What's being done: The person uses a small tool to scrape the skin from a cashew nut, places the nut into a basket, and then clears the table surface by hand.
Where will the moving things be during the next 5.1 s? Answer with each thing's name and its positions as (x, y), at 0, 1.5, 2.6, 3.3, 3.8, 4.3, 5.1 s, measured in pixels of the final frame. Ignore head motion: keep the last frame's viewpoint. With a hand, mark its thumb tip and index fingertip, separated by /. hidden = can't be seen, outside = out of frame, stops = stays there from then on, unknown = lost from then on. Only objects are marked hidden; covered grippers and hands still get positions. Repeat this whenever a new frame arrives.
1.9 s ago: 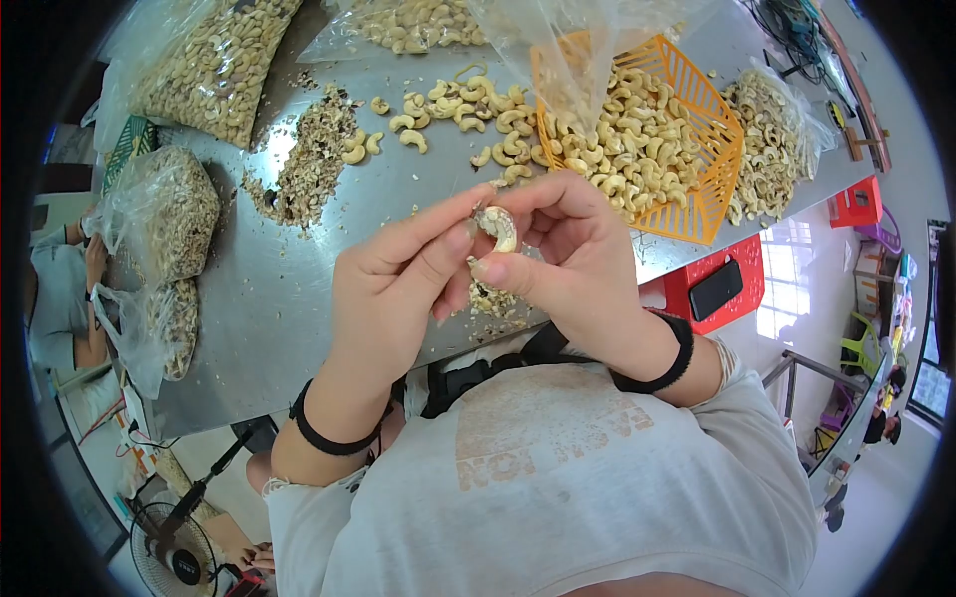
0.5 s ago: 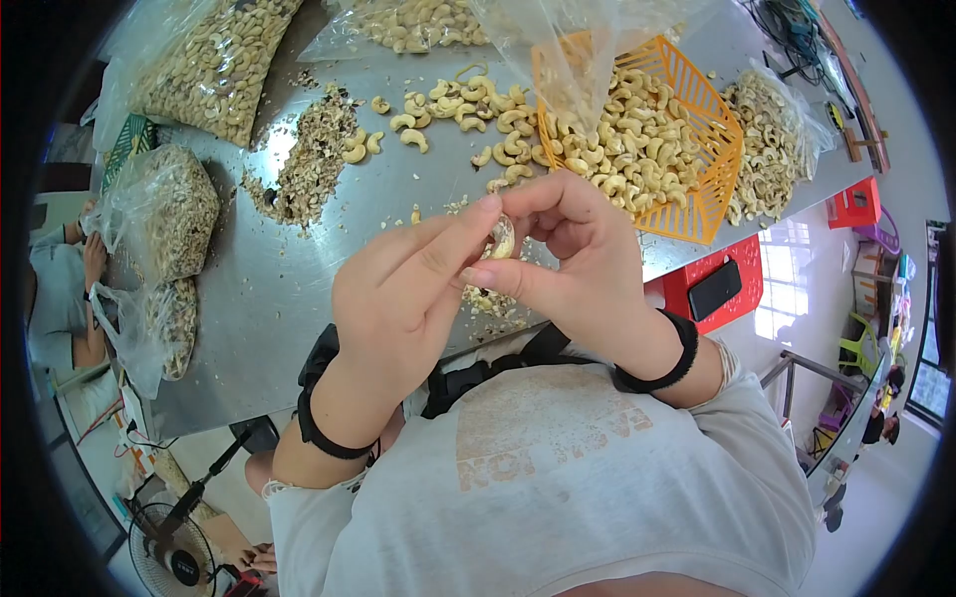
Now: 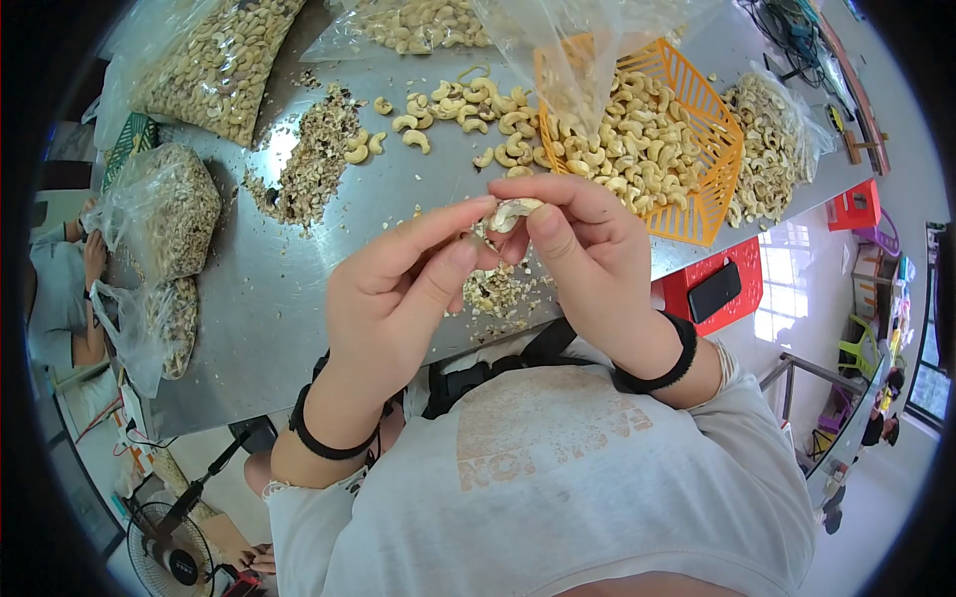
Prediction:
small wooden-handled scraping knife: (480, 234) (486, 242) (476, 263) (470, 243) (488, 256) (490, 242) (478, 244)
cashew nut with patchy skin: (512, 210) (514, 221) (506, 248) (510, 228) (516, 215) (512, 216) (498, 227)
left hand: (462, 256)/(480, 210) (482, 269)/(493, 204) (475, 285)/(491, 216) (462, 268)/(478, 213) (491, 284)/(498, 204) (480, 266)/(495, 205) (482, 267)/(481, 199)
right hand: (529, 219)/(504, 191) (522, 256)/(517, 183) (518, 285)/(504, 213) (530, 258)/(515, 188) (533, 244)/(533, 182) (524, 240)/(528, 189) (519, 222)/(500, 202)

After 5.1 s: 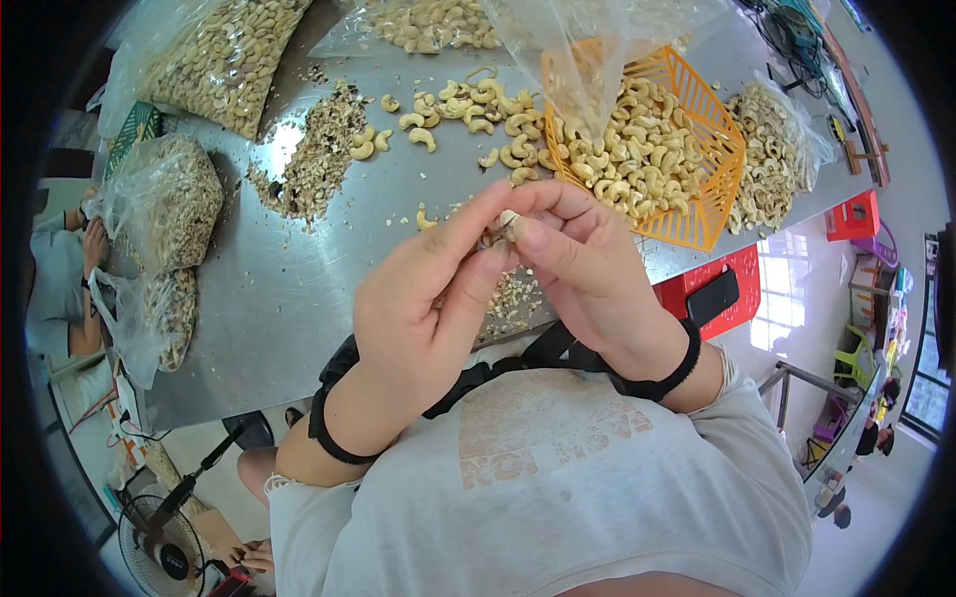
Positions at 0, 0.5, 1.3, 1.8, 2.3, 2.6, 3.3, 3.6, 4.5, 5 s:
small wooden-handled scraping knife: (487, 240) (493, 242) (500, 254) (508, 257) (494, 245) (498, 252) (491, 250) (494, 260) (492, 265) (480, 261)
cashew nut with patchy skin: (508, 224) (512, 224) (526, 238) (528, 243) (523, 239) (522, 245) (519, 243) (521, 253) (520, 260) (519, 261)
left hand: (490, 263)/(491, 196) (500, 264)/(499, 199) (500, 277)/(505, 201) (488, 272)/(516, 213) (487, 270)/(505, 209) (491, 273)/(514, 215) (491, 274)/(506, 214) (487, 280)/(512, 228) (487, 286)/(509, 229) (482, 285)/(498, 226)
right hand: (529, 219)/(510, 200) (535, 227)/(518, 198) (543, 213)/(521, 211) (545, 213)/(522, 218) (547, 211)/(527, 217) (543, 213)/(523, 220) (539, 215)/(520, 219) (533, 231)/(520, 234) (533, 239)/(531, 232) (536, 239)/(533, 236)

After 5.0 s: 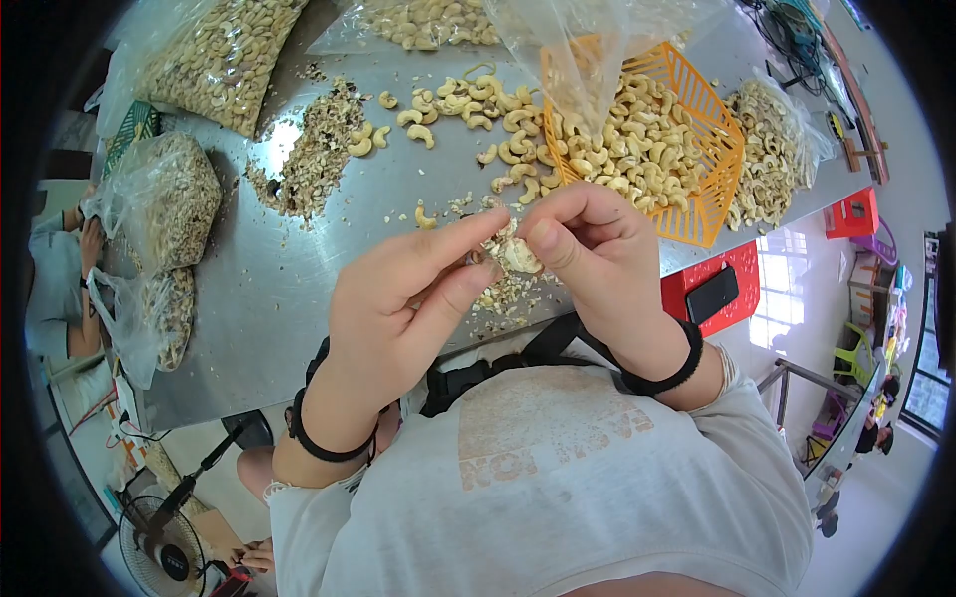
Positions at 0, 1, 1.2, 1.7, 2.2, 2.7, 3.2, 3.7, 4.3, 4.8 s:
small wooden-handled scraping knife: (478, 255) (498, 265) (491, 270) (491, 263) (443, 247) (466, 248) (485, 247) (482, 251) (485, 240) (487, 256)
cashew nut with patchy skin: (518, 255) (526, 264) (526, 265) (525, 266) (503, 252) (517, 233) (517, 241) (516, 248) (514, 248) (528, 252)
left hand: (481, 280)/(497, 221) (492, 281)/(514, 237) (495, 288)/(513, 241) (484, 277)/(508, 243) (482, 257)/(482, 232) (464, 256)/(481, 195) (480, 272)/(495, 201) (472, 281)/(487, 210) (464, 265)/(486, 213) (481, 282)/(506, 222)
right hand: (535, 233)/(531, 230) (532, 229)/(551, 216) unknown

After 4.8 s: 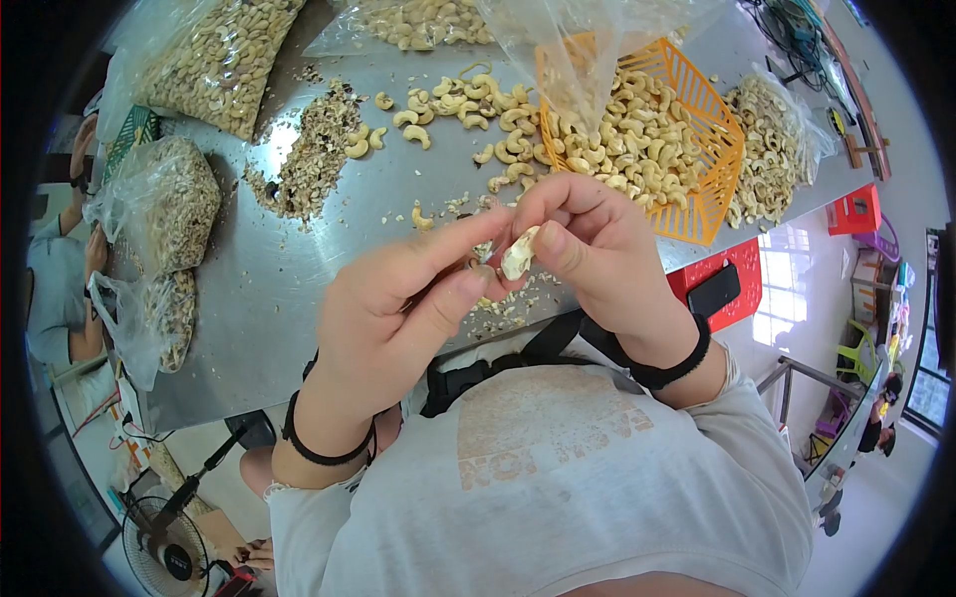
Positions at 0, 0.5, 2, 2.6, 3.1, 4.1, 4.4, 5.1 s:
small wooden-handled scraping knife: (478, 258) (496, 269) (477, 253) (469, 242) (475, 239) (482, 278) (487, 276) (480, 256)
cashew nut with patchy skin: (518, 254) (515, 259) (506, 231) (504, 233) (505, 232) (515, 266) (515, 264) (506, 240)
left hand: (472, 284)/(496, 223) (490, 298)/(513, 216) (475, 279)/(480, 197) (465, 265)/(480, 203) (463, 257)/(483, 209) (480, 302)/(504, 228) (491, 306)/(513, 225) (477, 283)/(487, 209)
right hand: (540, 234)/(523, 228) (531, 224)/(509, 224) (529, 219)/(494, 233) (526, 223)/(504, 240) (531, 205)/(513, 224) (535, 216)/(518, 242) (531, 208)/(496, 236) (511, 260)/(490, 213)

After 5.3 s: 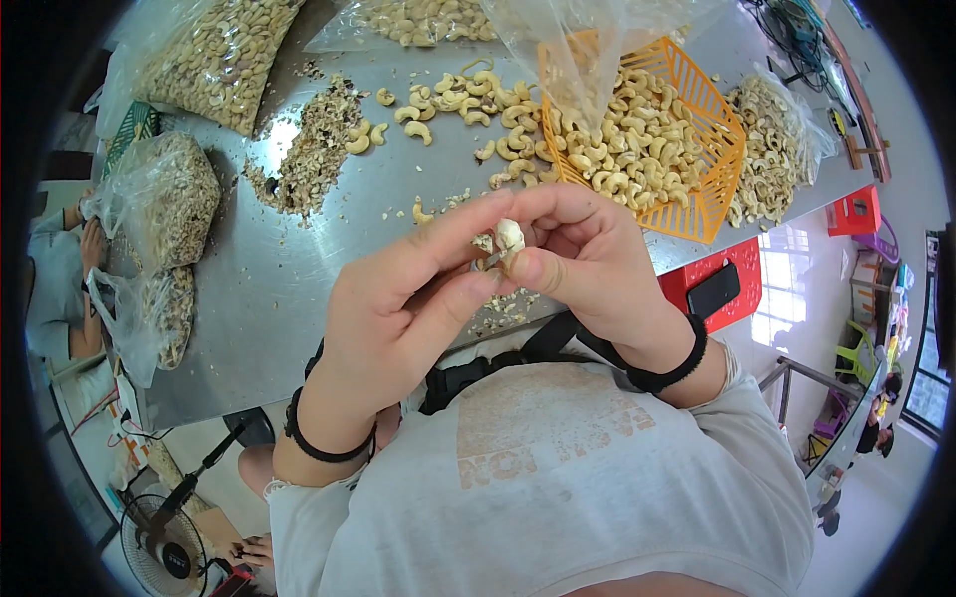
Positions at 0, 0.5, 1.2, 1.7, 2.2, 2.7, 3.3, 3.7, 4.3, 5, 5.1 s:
small wooden-handled scraping knife: (485, 257) (484, 242) (477, 240) (471, 242) (492, 257) (500, 246) (486, 271) (488, 288) (487, 291) hidden hidden
cashew nut with patchy skin: (509, 237) (507, 245) (504, 232) (517, 228) (522, 231) (518, 239) (507, 258) (513, 283) (514, 291) hidden hidden
left hand: (478, 283)/(495, 207) (470, 268)/(485, 206) (475, 258)/(485, 189) (458, 255)/(472, 191) (493, 280)/(502, 199) (474, 261)/(506, 210) (465, 296)/(500, 230) (463, 314)/(508, 255) (468, 307)/(507, 262) (477, 184)/(473, 164) (506, 190)/(497, 173)

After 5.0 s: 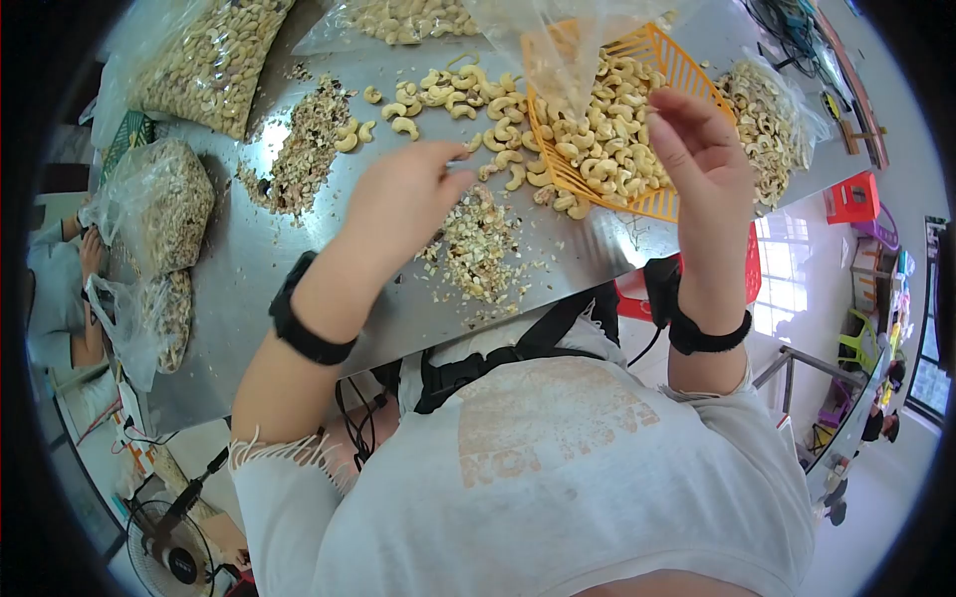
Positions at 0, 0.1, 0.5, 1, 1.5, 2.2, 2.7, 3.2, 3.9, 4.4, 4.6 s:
small wooden-handled scraping knife: hidden hidden hidden (433, 220) (459, 198) (470, 202) (505, 217) (495, 205) (436, 175) (406, 161) (436, 223)
pale curved cashew nut: hidden hidden (477, 142) (493, 149) (518, 207) (525, 194) (535, 192) (527, 193) hidden hidden hidden
pale curved cashew nut: (405, 127) (405, 127) (405, 127) (405, 127) (405, 127) (405, 127) (405, 127) (405, 127) (408, 121) (452, 154) (481, 180)
left hand: (463, 175)/(458, 155) (492, 180)/(483, 164) (484, 158)/(476, 138) (489, 148)/(496, 149) (505, 206)/(507, 185) (487, 223)/(496, 179) (506, 239)/(522, 162) (487, 229)/(506, 166) (414, 128)/(405, 103) (454, 167)/(428, 151) (480, 212)/(459, 198)
right hand: (654, 126)/(664, 97) (637, 137)/(643, 108) (590, 168)/(591, 148) (576, 188)/(576, 165) (531, 235)/(535, 195) (542, 228)/(546, 188) (539, 224)/(560, 193) (536, 225)/(553, 193) (654, 145)/(666, 124) (538, 204)/(535, 183) (499, 214)/(484, 200)

